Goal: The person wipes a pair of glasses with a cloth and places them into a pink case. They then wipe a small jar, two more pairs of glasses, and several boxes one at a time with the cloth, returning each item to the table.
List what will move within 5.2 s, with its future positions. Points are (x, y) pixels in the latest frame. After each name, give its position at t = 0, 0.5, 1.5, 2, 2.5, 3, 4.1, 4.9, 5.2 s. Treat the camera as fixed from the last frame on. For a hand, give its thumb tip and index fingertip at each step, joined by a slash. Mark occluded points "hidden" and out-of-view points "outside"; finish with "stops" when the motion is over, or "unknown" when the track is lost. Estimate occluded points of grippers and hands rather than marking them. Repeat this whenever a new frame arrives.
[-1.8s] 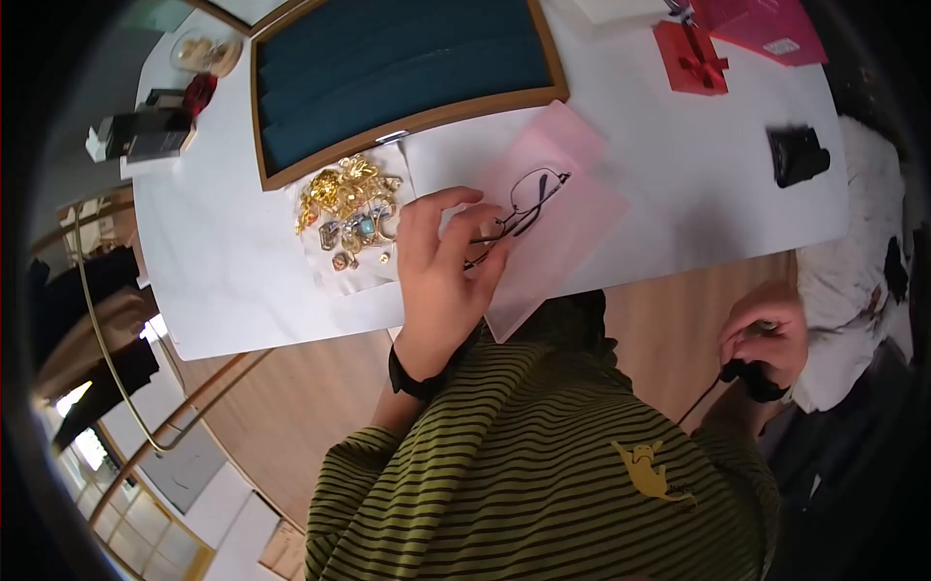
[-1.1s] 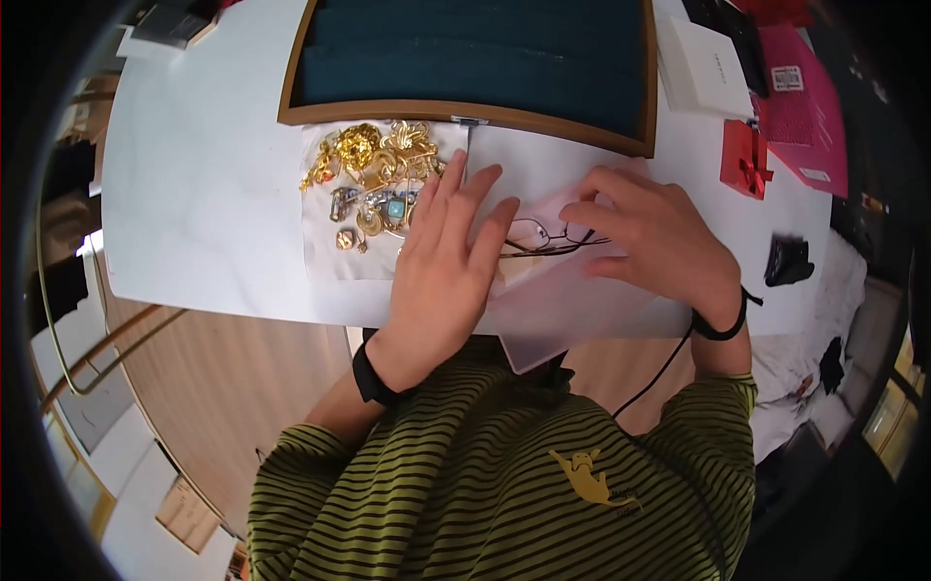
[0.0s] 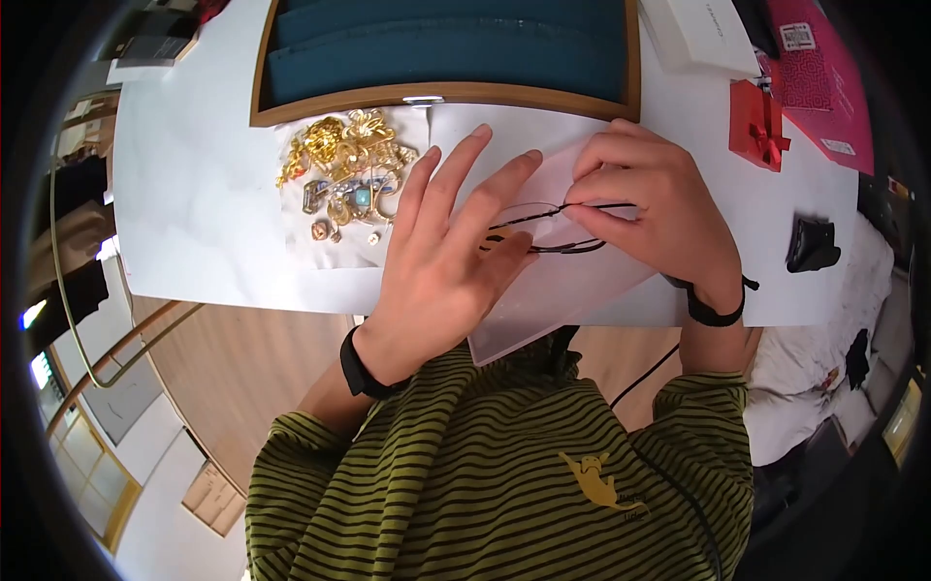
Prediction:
black thin-framed glasses: (556, 218) (565, 208) (589, 181) (577, 166) (588, 178) (568, 188) (552, 194) (552, 210) (541, 206)
small pale cleaning cloth: hidden (728, 158) (732, 170) (734, 176) (583, 207) (576, 200) (600, 191) (628, 203) (628, 201)
left hand: (516, 260)/(515, 244) (516, 238)/(517, 214) (554, 212)/(558, 181) (552, 186)/(548, 174) (578, 227)/(569, 219) (553, 217)/(549, 209) (547, 220)/(538, 226) (534, 236)/(528, 235) (522, 228)/(515, 231)
right hand: (583, 207)/(595, 203) (655, 170)/(671, 130) (632, 193)/(622, 151) (731, 170)/(743, 169) (610, 216)/(611, 196) (599, 200)/(597, 180) (616, 212)/(613, 188) (602, 216)/(604, 182) (610, 214)/(614, 175)

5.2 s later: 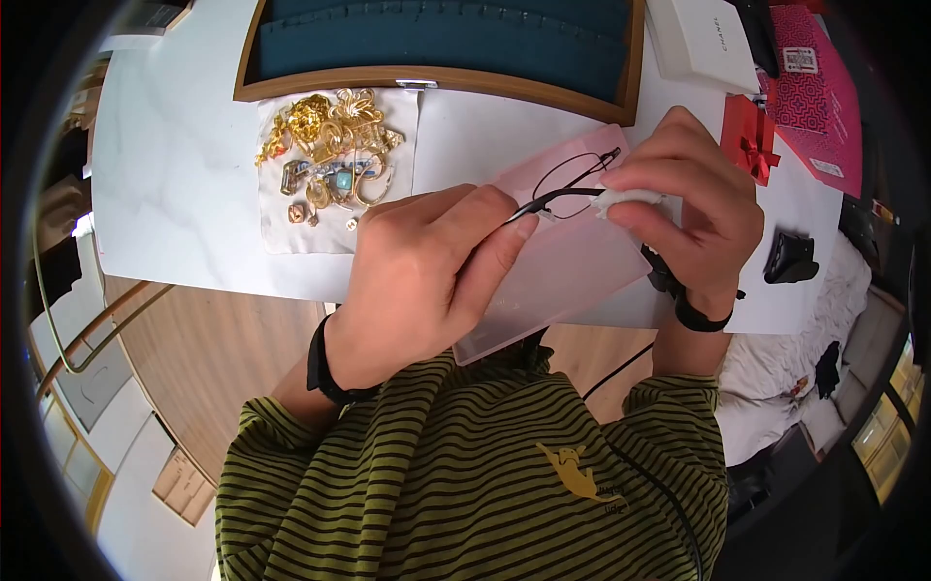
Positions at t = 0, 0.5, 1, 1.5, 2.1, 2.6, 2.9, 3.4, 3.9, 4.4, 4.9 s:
black thin-framed glasses: (535, 200) (529, 198) (558, 205) (542, 181) (591, 271) (639, 202) (483, 343) (475, 222) (408, 197) (260, 169) (301, 281)
small pale cleaning cloth: (624, 202) (623, 208) (592, 226) (634, 214) (742, 322) (880, 334) (739, 429) (756, 256) (742, 231) (805, 200) (522, 87)
left hand: (514, 221)/(506, 223) (511, 227)/(499, 225) (540, 240)/(528, 228) (502, 238)/(502, 223) (527, 296)/(559, 275) (391, 171)/(496, 122) (333, 285)/(368, 274) (349, 227)/(373, 202) (291, 228)/(305, 203) (145, 219)/(205, 162) (126, 216)/(173, 237)
right hand: (604, 213)/(614, 176) (606, 220)/(614, 180) (574, 236)/(581, 208) (611, 220)/(626, 190) (714, 341)/(757, 286) (847, 333)/(906, 307) (675, 379)/(771, 384) (724, 276)/(751, 236) (705, 258)/(733, 180) (832, 178)/(852, 144) (593, 183)/(560, 94)

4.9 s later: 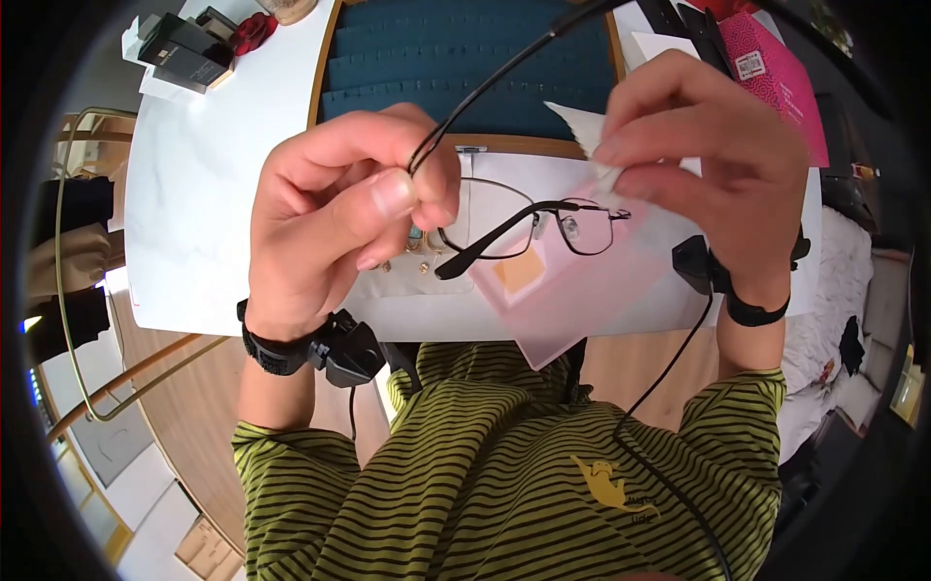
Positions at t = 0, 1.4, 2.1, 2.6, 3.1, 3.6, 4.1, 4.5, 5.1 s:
black thin-framed glasses: (541, 218) (525, 232) (519, 247) (534, 220) (519, 210) (523, 210) (549, 216) (556, 218) (535, 173)
small pale cleaning cloth: (595, 145) (584, 211) (549, 235) (596, 228) (619, 228) (621, 232) (631, 245) (642, 251) (729, 172)
left hand: (405, 174)/(409, 207) (491, 277)/(454, 264) (503, 269)/(495, 258) (466, 249)/(459, 252) (440, 245)/(435, 240) (439, 252)/(442, 239) (468, 254)/(468, 240) (460, 231)/(467, 240) (406, 208)/(427, 216)
right hand: (631, 189)/(616, 147) (560, 221)/(553, 195) (534, 254)/(523, 221) (588, 226)/(593, 203) (617, 217)/(624, 193) (617, 223)/(622, 195) (627, 237)/(631, 209) (645, 228)/(650, 195) (769, 141)/(760, 116)

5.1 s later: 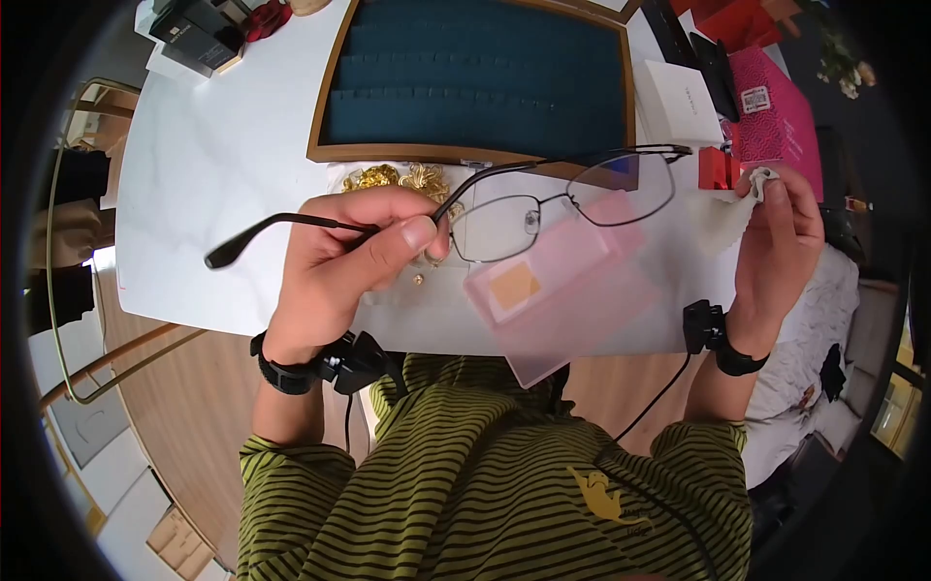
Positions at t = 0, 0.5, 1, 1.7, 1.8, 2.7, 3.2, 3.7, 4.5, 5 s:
black thin-framed glasses: (551, 200) (637, 268) (617, 258) (573, 221) (570, 220) (597, 291) (575, 293) (578, 318) (558, 310) (563, 309)
small pale cleaning cloth: (730, 211) (685, 248) (645, 221) (661, 156) (683, 150) (629, 258) (594, 262) (587, 310) (563, 296) (579, 271)
left hand: (420, 224)/(439, 233) (501, 262)/(496, 292) (593, 257)/(606, 222) (569, 255)/(566, 231) (565, 260)/(564, 233) (598, 322)/(588, 299) (571, 321)/(568, 298) (584, 334)/(582, 314) (550, 337)/(569, 303) (567, 329)/(570, 310)
right hand: (773, 184)/(767, 159) (742, 238)/(727, 216) (655, 220)/(668, 185) (692, 171)/(701, 154) (719, 171)/(716, 145) (680, 279)/(672, 269) (621, 271)/(611, 221) (592, 321)/(596, 237) (555, 321)/(564, 220) (585, 255)/(574, 225)

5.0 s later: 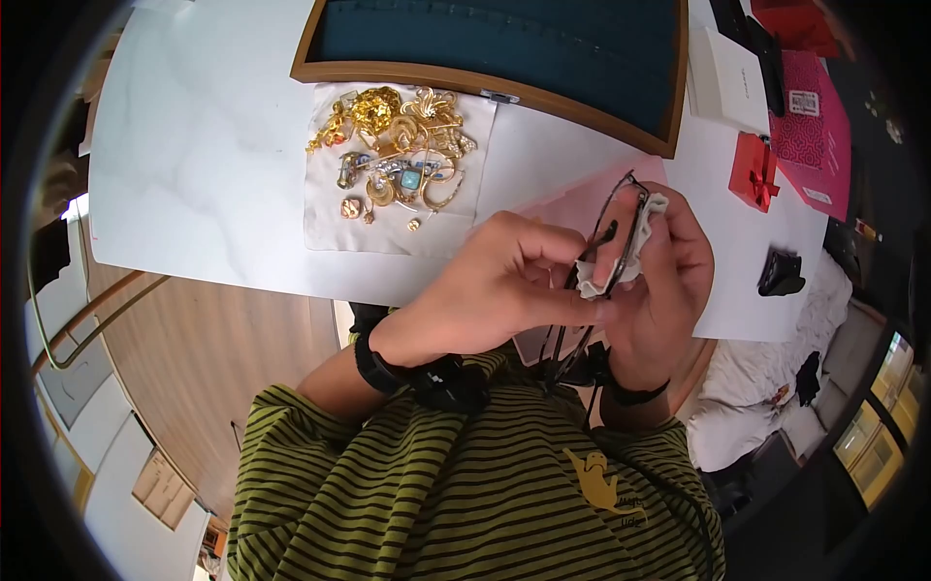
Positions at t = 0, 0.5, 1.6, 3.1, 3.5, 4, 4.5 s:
black thin-framed glasses: (595, 293) (604, 296) (615, 291) (571, 222) (565, 173) (563, 163) (586, 208)
small pale cleaning cloth: (623, 253) (631, 262) (668, 230) (699, 218) (670, 226) (587, 242) (605, 258)
left hand: (595, 317)/(601, 294) (611, 334)/(612, 308) (593, 323)/(594, 303) (591, 248)/(585, 250) (572, 181)/(579, 189) (584, 184)/(570, 183) (578, 228)/(581, 213)
right hand: (634, 236)/(624, 196) (645, 249)/(641, 193) (686, 240)/(654, 170) (664, 231)/(694, 192) (672, 239)/(691, 217) (565, 290)/(584, 265) (591, 251)/(601, 213)

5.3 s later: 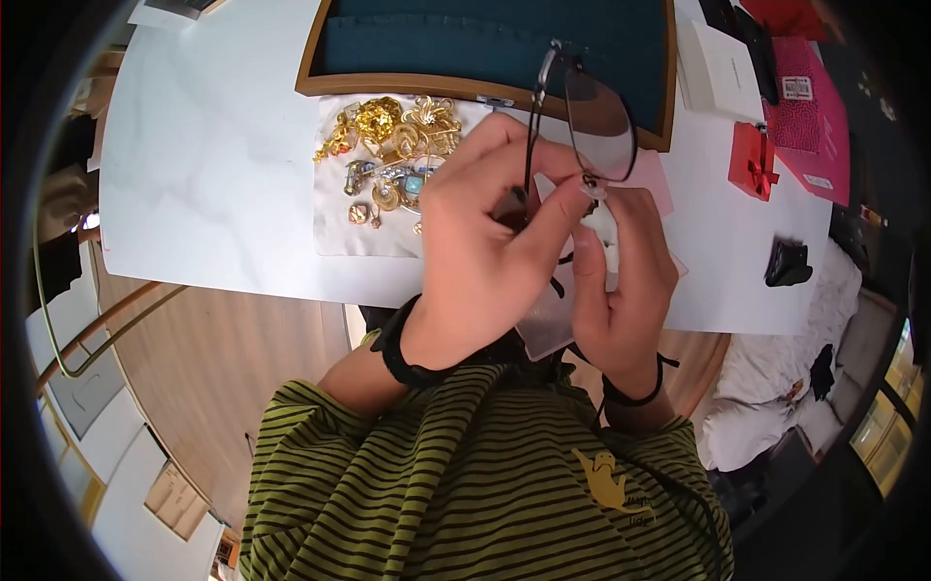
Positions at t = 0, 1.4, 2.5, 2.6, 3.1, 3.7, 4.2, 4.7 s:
black thin-framed glasses: (586, 177) (598, 200) (559, 159) (563, 161) (592, 192) (597, 217) (598, 208) (590, 226)
small pale cleaning cloth: (602, 235) (611, 250) (625, 247) (629, 247) (654, 256) (730, 259) (729, 257) (721, 254)
left hand: (577, 190)/(573, 180) (565, 206)/(567, 201) (567, 165)/(564, 157) (569, 173)/(568, 158) (582, 236)/(575, 208) (571, 256)/(562, 217) (566, 237)/(561, 204) (563, 250)/(566, 222)
right hand: (581, 234)/(589, 190) (574, 237)/(584, 207) (591, 246)/(592, 206) (599, 236)/(595, 216) (632, 241)/(623, 229) (725, 246)/(705, 245) (724, 242)/(705, 240) (718, 240)/(696, 234)

